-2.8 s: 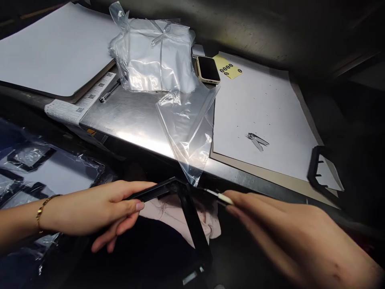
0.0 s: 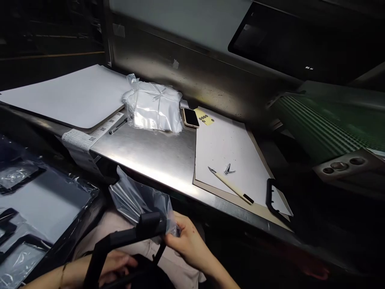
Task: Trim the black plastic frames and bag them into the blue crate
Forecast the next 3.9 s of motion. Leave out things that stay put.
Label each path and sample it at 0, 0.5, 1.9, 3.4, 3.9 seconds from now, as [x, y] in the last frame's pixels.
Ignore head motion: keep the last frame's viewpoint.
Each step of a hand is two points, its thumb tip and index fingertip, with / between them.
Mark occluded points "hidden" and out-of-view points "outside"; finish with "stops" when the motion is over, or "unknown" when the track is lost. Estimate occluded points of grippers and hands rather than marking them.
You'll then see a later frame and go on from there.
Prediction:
black plastic frame: [126, 245] [113, 226] hidden [149, 236] [124, 248]
clear plastic bag: [141, 202] [169, 212] [172, 230] [170, 230] [146, 232]
left hand: [126, 247]/[134, 264] [120, 213]/[124, 216] unknown
right hand: [167, 234]/[169, 239] [181, 221]/[172, 216] [185, 229]/[182, 232] [173, 256]/[169, 251] [138, 240]/[137, 246]

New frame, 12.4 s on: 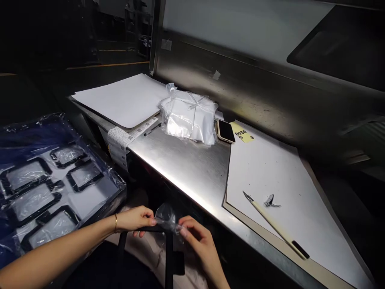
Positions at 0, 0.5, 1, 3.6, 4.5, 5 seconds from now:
black plastic frame: [150, 249] [132, 239] [136, 238] [98, 200] [72, 196] [72, 196]
clear plastic bag: [166, 222] [153, 231] [142, 236] [98, 200] [72, 196] [72, 196]
large white paper sheet: [123, 99] [123, 99] [123, 99] [123, 99] [122, 90] [108, 82]
left hand: [156, 219]/[154, 225] [143, 223]/[143, 228] [135, 213]/[136, 220] [91, 196]/[86, 193] [59, 172]/[58, 167] [19, 163]/[13, 152]

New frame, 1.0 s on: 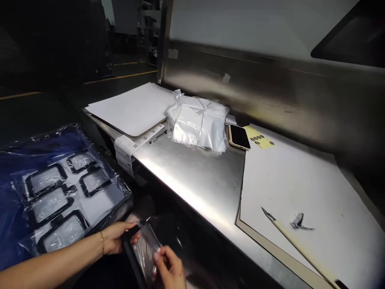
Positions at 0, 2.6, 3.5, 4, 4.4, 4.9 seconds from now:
black plastic frame: [140, 253] [106, 207] [80, 202] [80, 202] hidden hidden
clear plastic bag: [146, 251] [106, 207] [80, 202] [80, 202] hidden hidden
large white paper sheet: [132, 108] [132, 108] [128, 100] [114, 94] [48, 159] [63, 204]
left hand: [140, 224]/[141, 232] [100, 202]/[96, 199] [72, 178]/[71, 173] [37, 170]/[33, 160] unknown
right hand: [160, 246]/[157, 253] [120, 154]/[122, 150] [133, 112]/[138, 112] [109, 127]/[111, 123] [69, 208]/[74, 206] [75, 166]/[85, 145]

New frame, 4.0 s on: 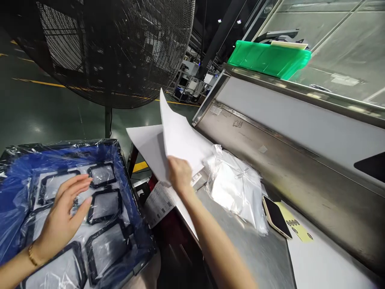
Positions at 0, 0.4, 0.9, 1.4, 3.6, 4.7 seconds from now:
large white paper sheet: [180, 140] [93, 182] [68, 225] [81, 222] hidden outside
right hand: [161, 166]/[162, 161] [93, 254]/[97, 251] [123, 206]/[136, 180] [173, 164]/[176, 156] outside outside

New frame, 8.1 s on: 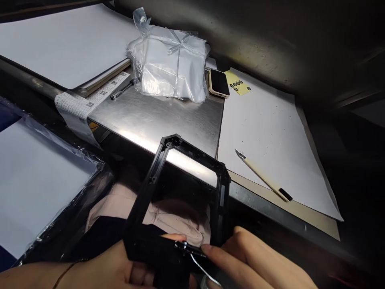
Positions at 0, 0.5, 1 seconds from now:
left hand: outside/[191, 265] outside/[190, 248] outside/[192, 240]

